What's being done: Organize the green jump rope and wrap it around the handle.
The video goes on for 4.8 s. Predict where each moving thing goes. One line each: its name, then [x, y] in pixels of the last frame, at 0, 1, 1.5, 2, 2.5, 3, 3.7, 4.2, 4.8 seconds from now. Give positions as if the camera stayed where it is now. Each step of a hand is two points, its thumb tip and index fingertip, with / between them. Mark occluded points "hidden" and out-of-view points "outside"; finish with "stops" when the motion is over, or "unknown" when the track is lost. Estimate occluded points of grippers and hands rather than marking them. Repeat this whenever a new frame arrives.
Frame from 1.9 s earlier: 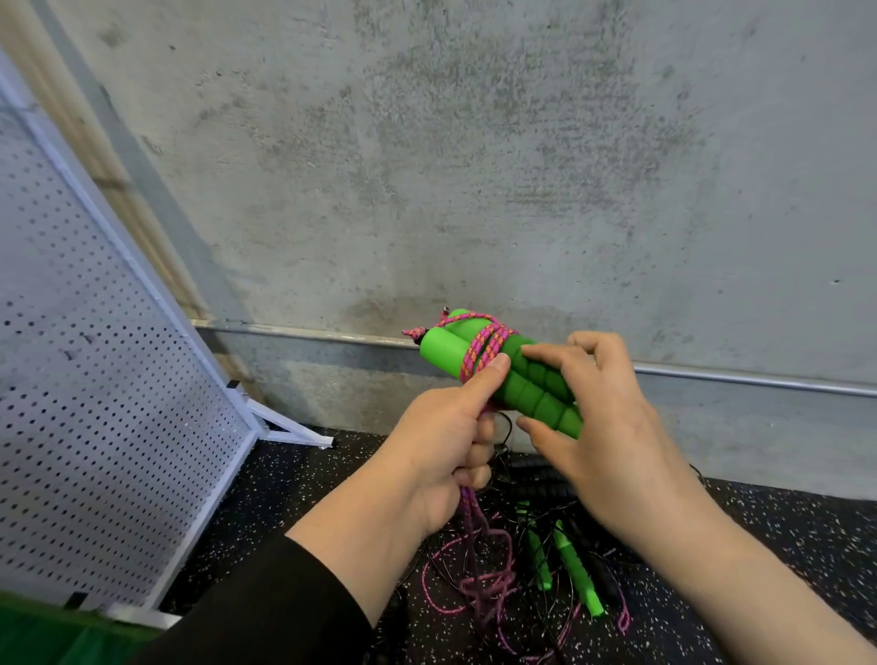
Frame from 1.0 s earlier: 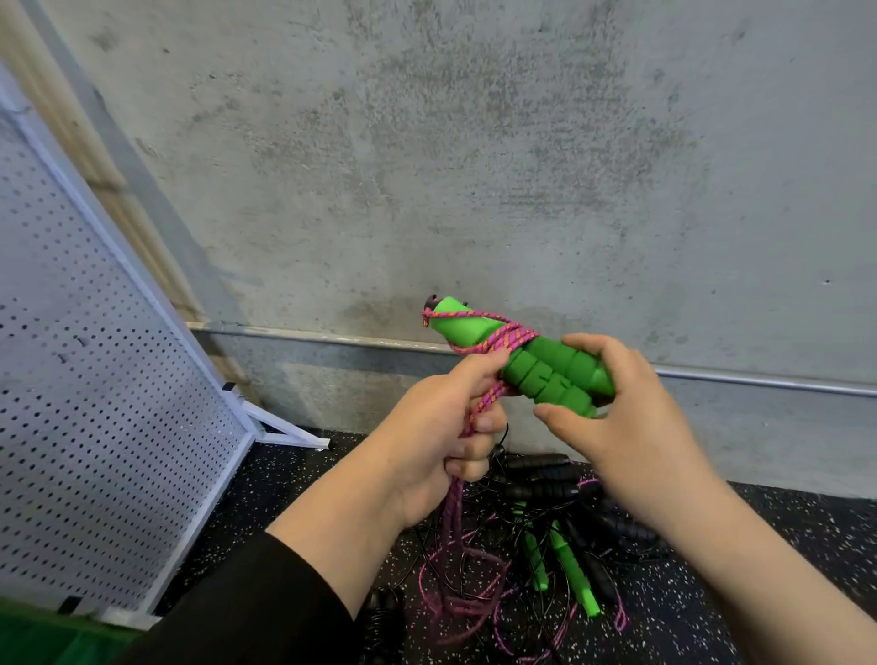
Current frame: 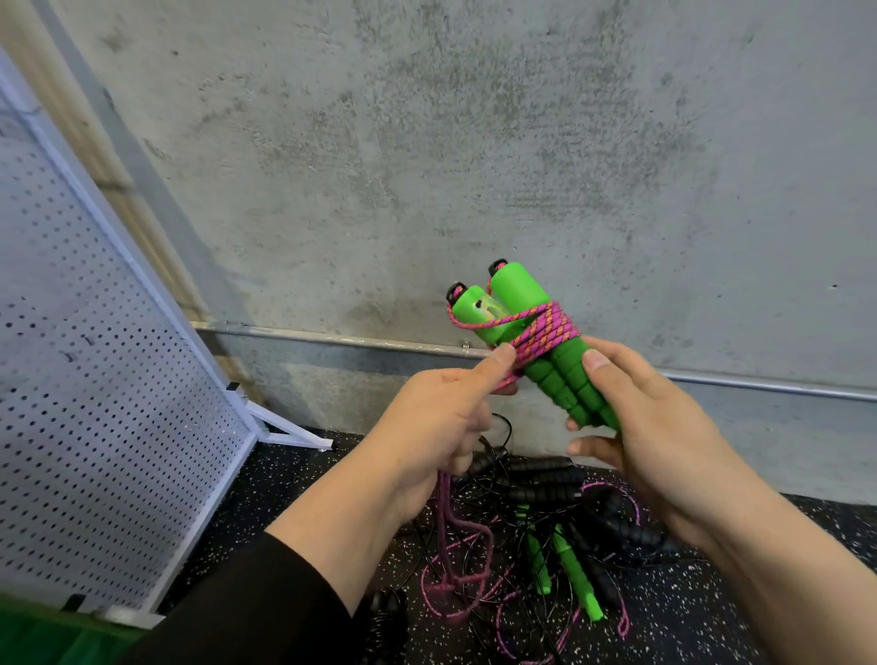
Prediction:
green-handled jump rope with pink braided cord: [544, 343] [531, 381] [536, 371] [521, 379] [538, 355] [521, 386] [528, 369] [554, 354] [513, 381]
left hand: [511, 347]/[515, 396] [500, 350]/[469, 378] [492, 326]/[510, 391] [500, 354]/[469, 383] [502, 341]/[490, 378] [503, 350]/[477, 392] [491, 341]/[467, 372] [491, 330]/[516, 382] [484, 350]/[449, 380]
right hand: [584, 356]/[558, 349] [575, 363]/[522, 407] [538, 419]/[555, 350] [546, 378]/[539, 371] [560, 374]/[552, 349] [532, 441]/[531, 362] [558, 387]/[518, 387] [556, 411]/[571, 339] [558, 358]/[535, 362]

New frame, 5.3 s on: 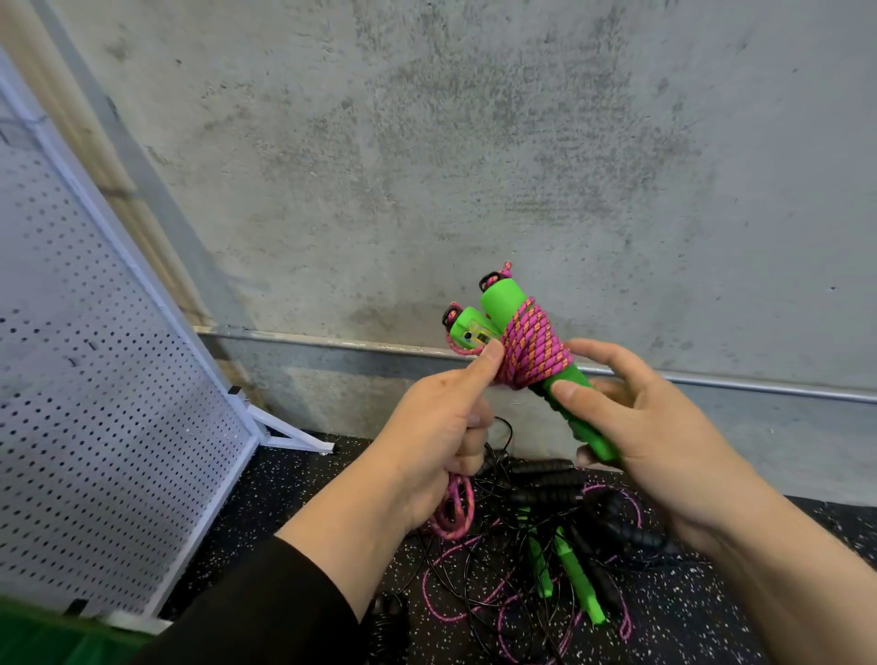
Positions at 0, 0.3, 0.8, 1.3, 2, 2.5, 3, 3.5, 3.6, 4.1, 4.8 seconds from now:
green-handled jump rope with pink braided cord: [537, 357] [543, 370] [543, 392] [588, 356] [597, 352] [524, 376] [529, 391] [535, 409] [535, 413] [544, 424] [544, 459]
left hand: [503, 345]/[476, 384] [507, 344]/[491, 394] [510, 357]/[483, 391] [504, 380]/[518, 397] [464, 333]/[479, 347] [495, 344]/[509, 335] [495, 345]/[484, 336] [517, 367]/[516, 371] [520, 368]/[516, 373] [523, 386]/[530, 378] [528, 392]/[539, 391]
right hand: [552, 389]/[555, 347] [543, 419]/[565, 339] [564, 374]/[538, 386] [582, 371]/[585, 358] [587, 372]/[598, 354] [540, 385]/[534, 339] [513, 409]/[530, 351] [508, 427]/[519, 372] [507, 431]/[519, 374] [526, 442]/[534, 390] [528, 400]/[534, 409]

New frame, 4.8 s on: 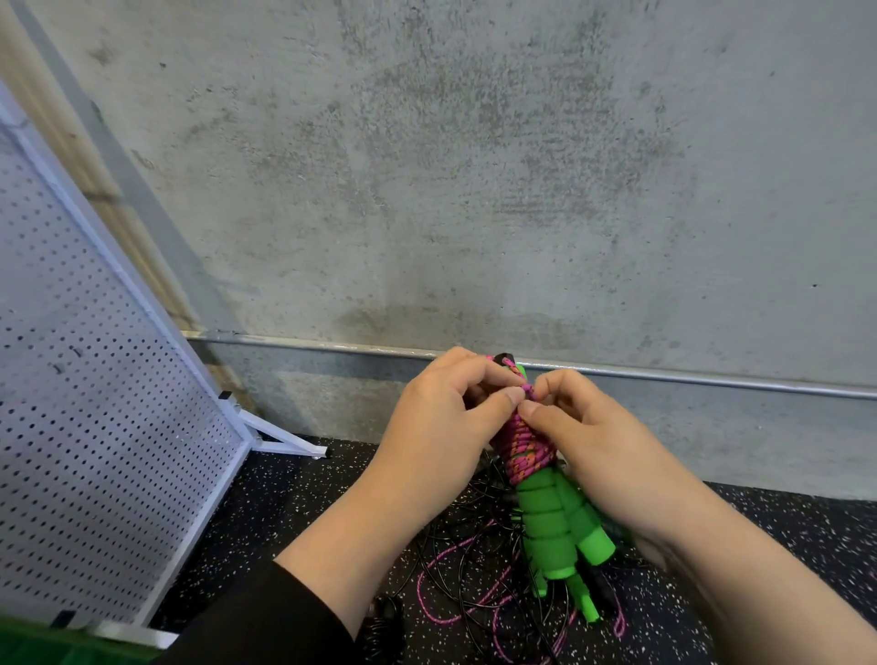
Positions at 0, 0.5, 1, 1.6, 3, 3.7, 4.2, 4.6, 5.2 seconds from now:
green-handled jump rope with pink braided cord: [532, 459] [533, 459] [521, 428] [521, 420] [507, 388] [507, 383] [505, 382] [505, 412] [505, 373]
left hand: [516, 392]/[527, 391] [525, 392]/[524, 396] [510, 376]/[509, 378] [515, 369]/[529, 363] [533, 395]/[517, 360] [519, 393]/[507, 359] [519, 385]/[515, 368] [515, 370]/[496, 368] [542, 413]/[477, 311]
right hand: [516, 400]/[522, 410] [538, 387]/[540, 404] [524, 378]/[510, 390] [540, 367]/[527, 377] [534, 374]/[526, 386] [515, 378]/[503, 402] [516, 376]/[517, 383] [510, 386]/[519, 395] [550, 355]/[535, 364]

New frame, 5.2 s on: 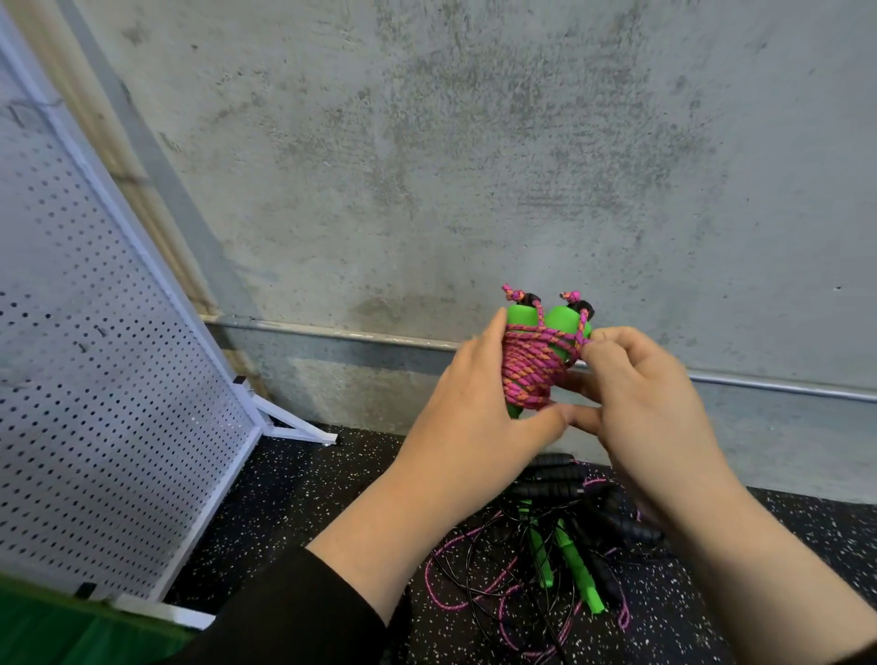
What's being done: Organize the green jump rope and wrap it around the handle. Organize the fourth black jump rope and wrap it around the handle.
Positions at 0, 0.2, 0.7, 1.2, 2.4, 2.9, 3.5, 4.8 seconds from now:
green-handled jump rope with pink braided cord: [534, 363] [525, 364] [530, 370] [512, 361] [27, 281] outside [194, 472] [300, 599]
left hand: [572, 404]/[507, 301] [531, 402]/[487, 292] [534, 406]/[505, 307] [541, 405]/[474, 301] outside outside [173, 485]/[195, 473] [274, 571]/[274, 560]
right hand: [580, 347]/[566, 356] [569, 344]/[549, 361] [573, 358]/[545, 367] [554, 338]/[560, 322] [2, 316]/[74, 199] outside [195, 484]/[195, 479] [326, 577]/[339, 574]

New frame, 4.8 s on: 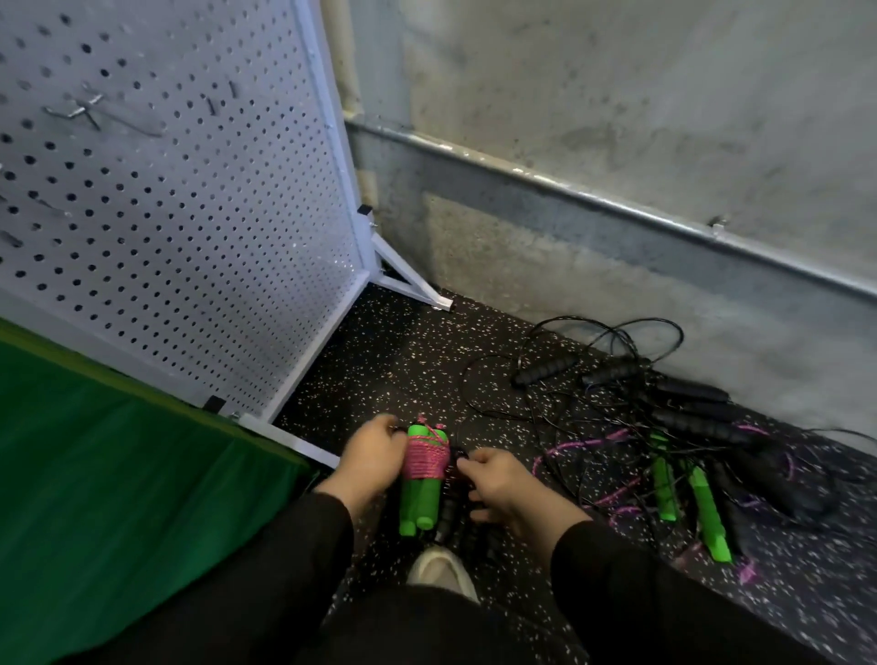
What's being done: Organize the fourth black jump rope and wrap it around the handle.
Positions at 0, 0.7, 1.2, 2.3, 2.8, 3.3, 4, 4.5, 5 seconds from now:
black jump rope with foam handles: [699, 428] [699, 428] [702, 426] outside hidden outside outside outside outside
left hand: [401, 435]/[396, 421] [763, 375]/[729, 380] [667, 421]/[649, 415] [872, 321]/[851, 225] outside [765, 447]/[744, 379] [747, 434]/[720, 442] [854, 343]/outside outside
right hand: [455, 457]/[462, 454] [769, 432]/[766, 419] [725, 452]/[703, 432] outside unknown

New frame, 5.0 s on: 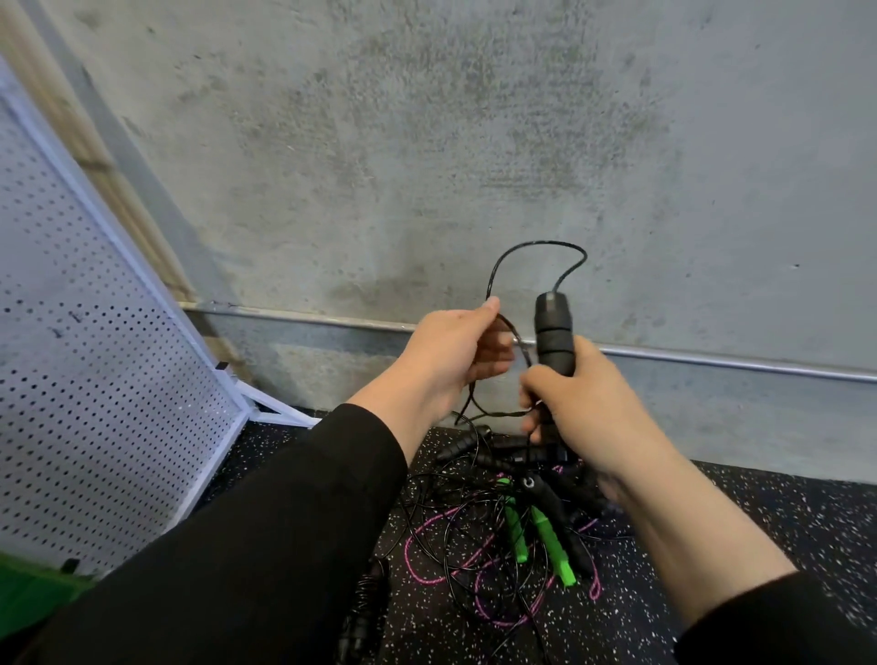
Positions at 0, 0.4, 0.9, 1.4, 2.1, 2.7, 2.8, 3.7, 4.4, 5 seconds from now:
black jump rope with foam handles: [554, 370] [607, 332] [509, 398] [510, 382] [531, 399] [511, 371] [509, 368] [550, 335] [497, 363] [510, 355]
left hand: [499, 306]/[514, 329] [515, 420]/[511, 437] [443, 308]/[470, 321] [472, 297]/[486, 339] [501, 317]/[515, 342] [476, 281]/[504, 327] [421, 269]/[437, 336] [498, 329]/[520, 353] [494, 319]/[495, 367] [492, 315]/[484, 351]
right hand: [525, 375]/[529, 360] [574, 322]/[581, 306] [493, 384]/[498, 376] [485, 373]/[484, 371] [507, 374]/[501, 378] [518, 343]/[471, 375] [518, 341]/[474, 377] [564, 310]/[527, 327] [488, 402]/[486, 329] [525, 346]/[493, 343]

